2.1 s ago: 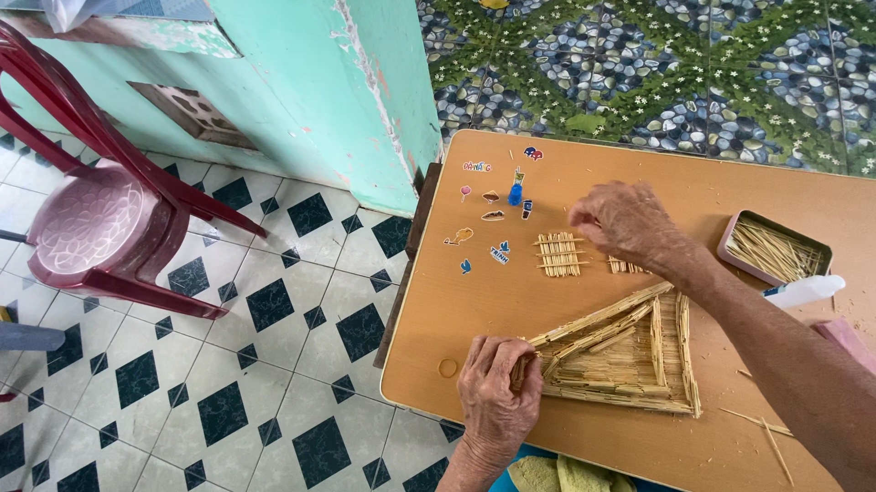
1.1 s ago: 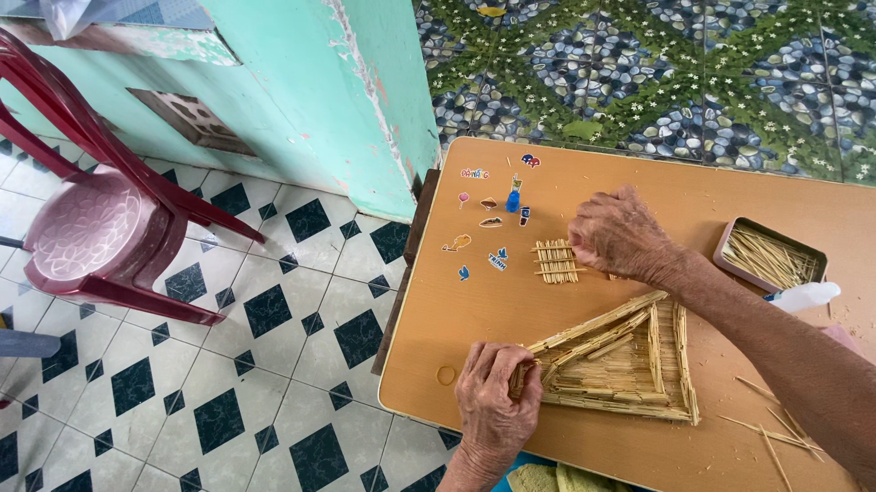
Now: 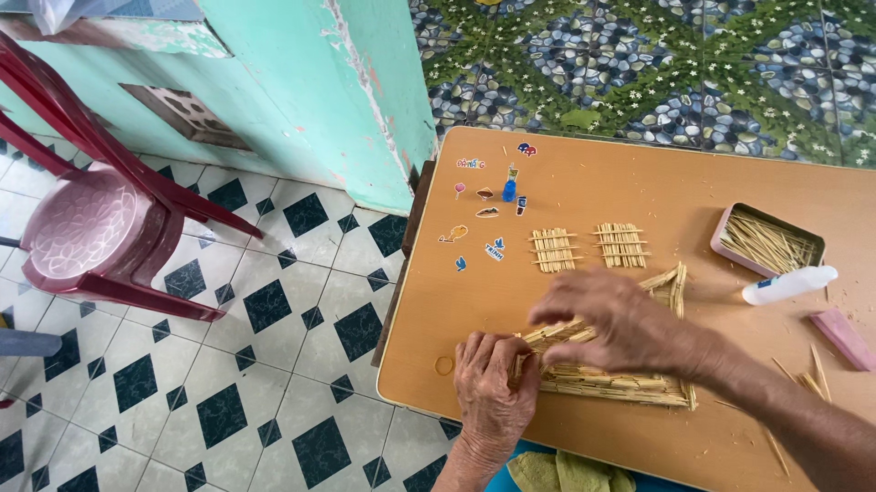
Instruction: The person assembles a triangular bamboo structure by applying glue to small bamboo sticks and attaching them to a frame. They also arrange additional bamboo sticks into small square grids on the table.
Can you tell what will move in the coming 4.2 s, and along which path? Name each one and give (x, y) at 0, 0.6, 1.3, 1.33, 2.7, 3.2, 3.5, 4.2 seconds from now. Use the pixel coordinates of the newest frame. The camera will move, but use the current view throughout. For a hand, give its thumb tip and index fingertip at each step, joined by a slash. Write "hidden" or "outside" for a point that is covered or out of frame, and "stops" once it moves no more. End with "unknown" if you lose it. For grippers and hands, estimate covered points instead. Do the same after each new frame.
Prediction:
left hand: (532, 347)/(525, 355) (522, 313)/(517, 305) (524, 242)/(527, 238) (524, 242)/(527, 238) (521, 245)/(521, 243) stops
right hand: (545, 355)/(539, 330) (596, 365)/(588, 364) (587, 233)/(592, 228) (584, 234)/(590, 228) (571, 238)/(580, 229) (571, 237)/(583, 232) (569, 237)/(583, 234) (555, 223)/(550, 225)

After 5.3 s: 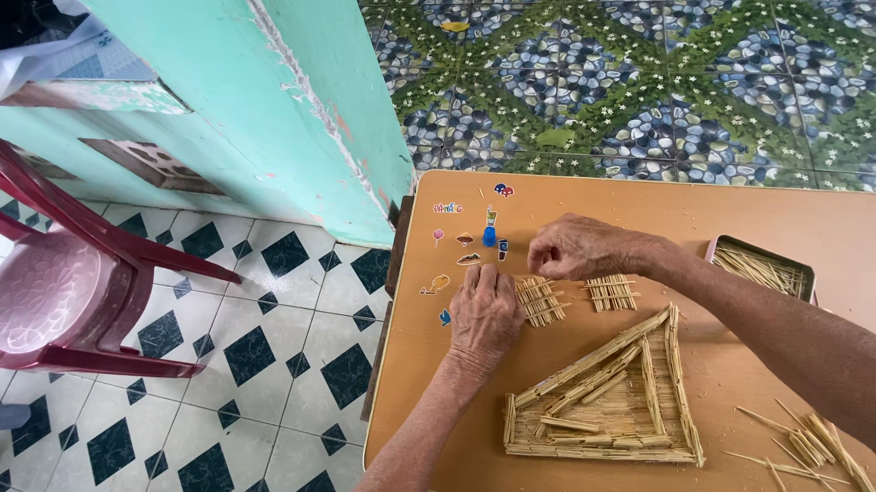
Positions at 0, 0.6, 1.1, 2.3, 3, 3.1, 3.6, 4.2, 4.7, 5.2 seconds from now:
right hand: (538, 271)/(530, 272) (551, 279)/(549, 276) (552, 276)/(556, 276) (548, 281)/(560, 267) (552, 283)/(562, 267) (550, 279)/(562, 272) (557, 272)/(550, 275) (535, 287)/(523, 279) (536, 289)/(530, 284) (538, 288)/(529, 283)

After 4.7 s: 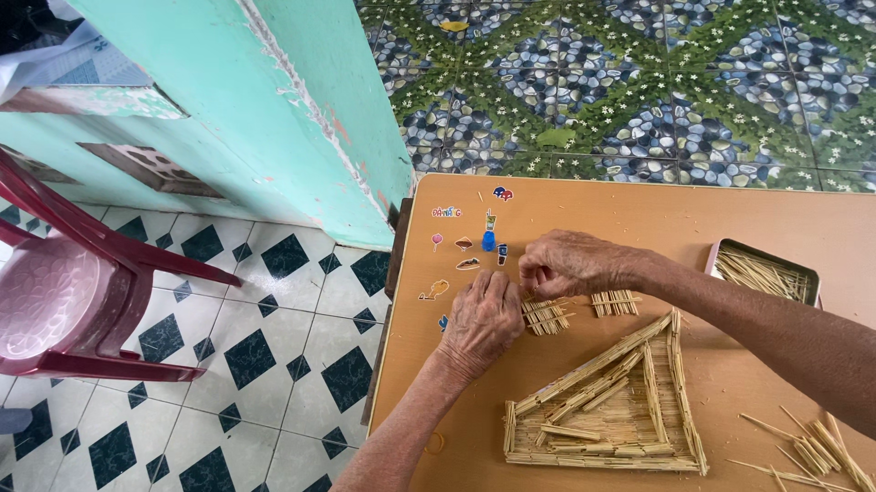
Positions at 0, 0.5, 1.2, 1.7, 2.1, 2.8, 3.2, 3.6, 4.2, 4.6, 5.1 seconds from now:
left hand: (514, 297)/(506, 305) (513, 301)/(507, 307) (517, 308)/(510, 305) (525, 298)/(518, 291) (529, 303)/(524, 300) (516, 284)/(520, 288) (521, 304)/(522, 299) (521, 305)/(524, 308) (534, 310)/(530, 307) (533, 307)/(537, 301) (532, 305)/(542, 297)
right hand: (536, 296)/(529, 290) (537, 295)/(528, 289) (540, 300)/(535, 295) (543, 298)/(541, 294) (543, 300)/(540, 291) (542, 299)/(534, 291) (543, 299)/(540, 290) (541, 295)/(537, 291) (545, 292)/(545, 291) (544, 290)/(543, 296) (551, 313)/(545, 295)

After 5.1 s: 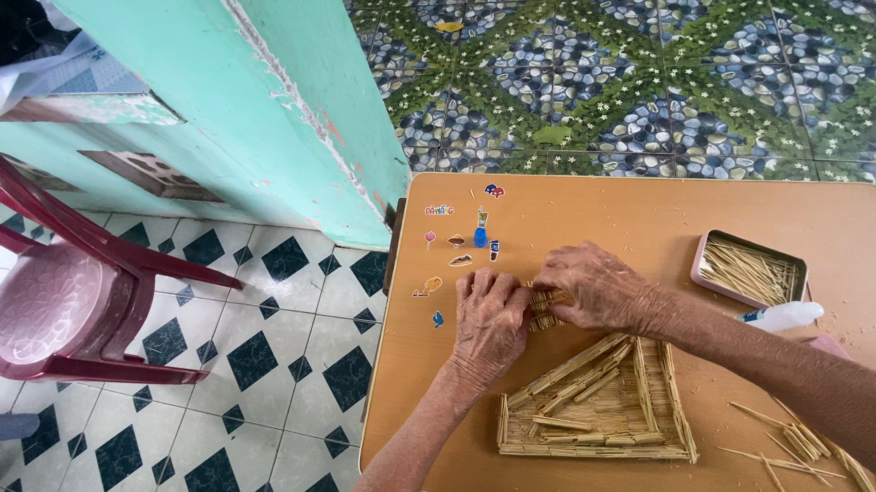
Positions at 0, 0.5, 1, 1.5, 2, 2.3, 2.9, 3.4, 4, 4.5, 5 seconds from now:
left hand: (522, 300)/(532, 292) (534, 308)/(524, 297) (534, 320)/(520, 301) (532, 314)/(519, 305) (507, 314)/(512, 299) (499, 317)/(507, 308) (503, 320)/(510, 305) (504, 310)/(516, 300) (519, 317)/(525, 308) stops
right hand: (541, 307)/(535, 290) (545, 301)/(538, 291) (546, 305)/(540, 292) (544, 305)/(539, 293) (548, 309)/(545, 298) (542, 304)/(538, 288) (544, 306)/(542, 298) (546, 303)/(543, 296) (544, 303)/(539, 288) (546, 296)/(526, 264) (556, 285)/(543, 274)

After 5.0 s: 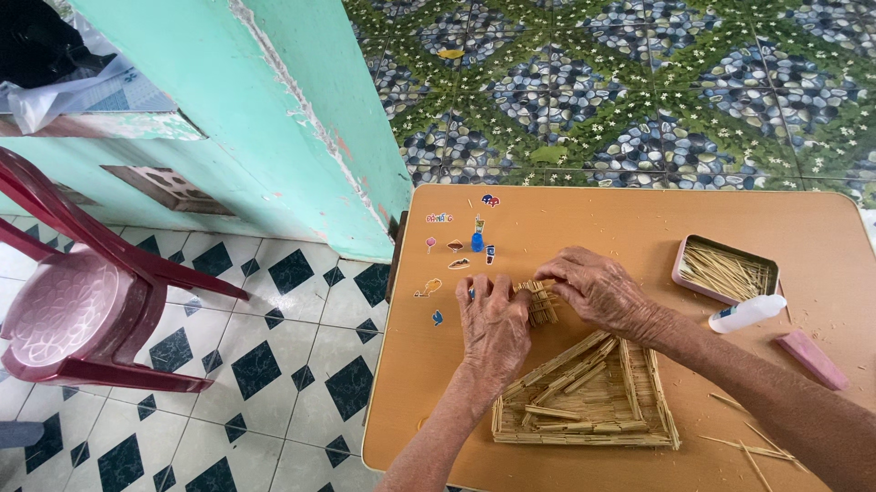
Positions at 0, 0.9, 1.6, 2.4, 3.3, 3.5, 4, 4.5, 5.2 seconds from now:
left hand: (514, 317)/(521, 309) (509, 316)/(518, 304) (499, 316)/(508, 310) (494, 327)/(506, 311) (499, 323)/(503, 315) (502, 325)/(504, 314) (515, 326)/(516, 323) stops
right hand: (546, 283)/(534, 274) (543, 293)/(530, 281) (554, 297)/(546, 296) (578, 304)/(540, 297) (577, 307)/(541, 302) (574, 307)/(542, 308) (556, 315)/(544, 313) (551, 324)/(537, 311) (546, 320)/(542, 312)

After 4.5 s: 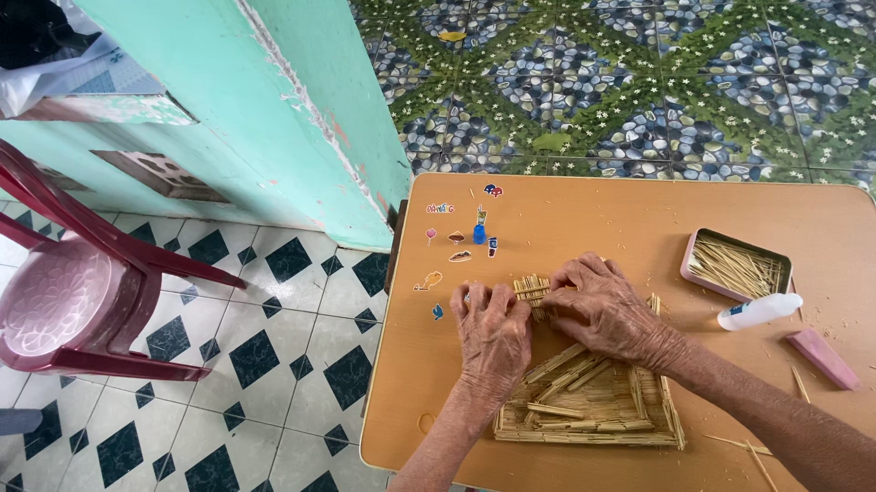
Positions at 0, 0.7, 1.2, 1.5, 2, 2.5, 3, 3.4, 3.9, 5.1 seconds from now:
left hand: (518, 322)/(520, 321) (514, 319)/(522, 318) (512, 316)/(519, 315) (519, 334)/(536, 304) (527, 334)/(542, 313) (540, 338)/(546, 327) (530, 340)/(544, 323) (528, 337)/(541, 310) (519, 322)/(522, 308) (510, 292)/(505, 290)
right hand: (554, 320)/(541, 307) (550, 316)/(545, 308) (548, 316)/(548, 313) (549, 315)/(540, 308) (551, 311)/(544, 305) (563, 300)/(555, 293) (569, 309)/(555, 295) (570, 302)/(563, 295) (578, 290)/(568, 276) (536, 284)/(527, 264)

